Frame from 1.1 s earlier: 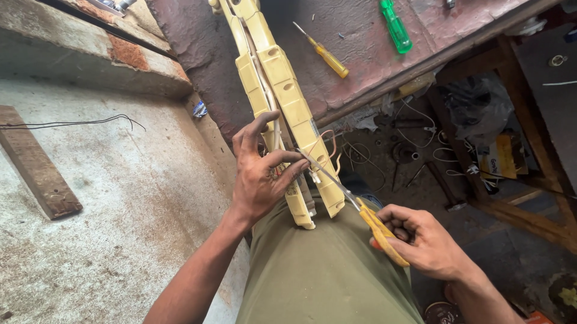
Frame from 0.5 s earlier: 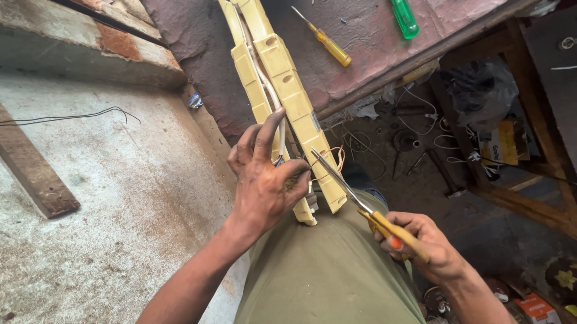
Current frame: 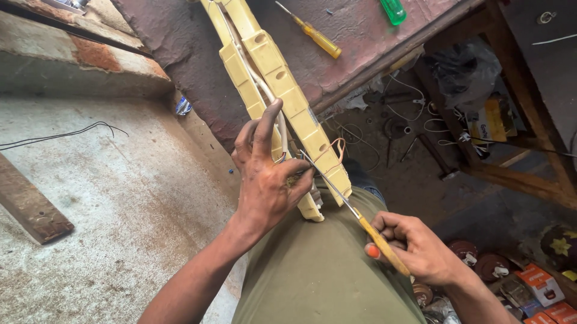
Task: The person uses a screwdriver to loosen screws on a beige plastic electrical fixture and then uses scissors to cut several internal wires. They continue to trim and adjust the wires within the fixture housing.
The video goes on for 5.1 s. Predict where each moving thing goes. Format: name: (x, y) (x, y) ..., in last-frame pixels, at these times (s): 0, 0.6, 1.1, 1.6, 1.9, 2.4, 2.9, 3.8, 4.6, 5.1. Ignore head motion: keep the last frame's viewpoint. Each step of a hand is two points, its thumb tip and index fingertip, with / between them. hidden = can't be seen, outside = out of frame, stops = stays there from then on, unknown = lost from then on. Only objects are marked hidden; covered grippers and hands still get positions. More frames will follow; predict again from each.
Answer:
yellow-handled scissors: (359, 216) (357, 224) (364, 222) (371, 56) (341, 17) stops
beige plastic housing cover with white buttons: (252, 102) (247, 103) (248, 103) (257, 110) (252, 114) (254, 126) (259, 123) (260, 128) (274, 130) (226, 169)
fan motor with beige plastic stand housing: (274, 70) (274, 70) (274, 70) (274, 70) (274, 70) (272, 65) (274, 65) (278, 60) (274, 55) (272, 54)
left hand: (310, 178)/(306, 169) (309, 182)/(308, 170) (309, 183)/(309, 172) (308, 181)/(304, 171) (306, 183)/(301, 172) (248, 112)/(219, 89) (264, 105)/(256, 83) (260, 108)/(248, 91) (241, 42)/(249, 52) (174, 132)/(198, 110)
right hand: (369, 249)/(374, 247) (363, 257)/(375, 256) (386, 262)/(377, 256) (365, 85)/(382, 78) (315, 102)/(326, 73) (295, 137)/(306, 91) (296, 131)/(308, 88) (308, 127)/(313, 81) (303, 127)/(310, 79) (298, 126)/(309, 80)

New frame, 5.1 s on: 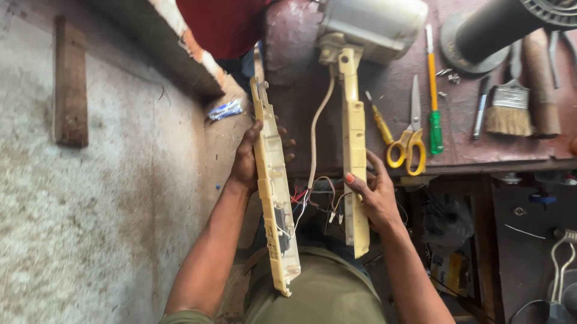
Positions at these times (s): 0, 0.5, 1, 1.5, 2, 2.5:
beige plastic housing cover with white buttons: (272, 176) (224, 199) (319, 152) (567, 195) (560, 86) (506, 90)
fan motor with beige plastic stand housing: (354, 119) (351, 110) (351, 110) (353, 104) (361, 110) (358, 105)
left hand: (257, 125)/(276, 120) (188, 162)/(215, 141) (272, 132)/(289, 102) (368, 69)/(316, 34) (369, 76)/(321, 30) (312, 98)/(297, 82)
right hand: (347, 177)/(365, 151) (315, 198)/(318, 177) (364, 277)/(375, 207) outside/(499, 228) (507, 137)/(565, 118) (451, 150)/(497, 121)

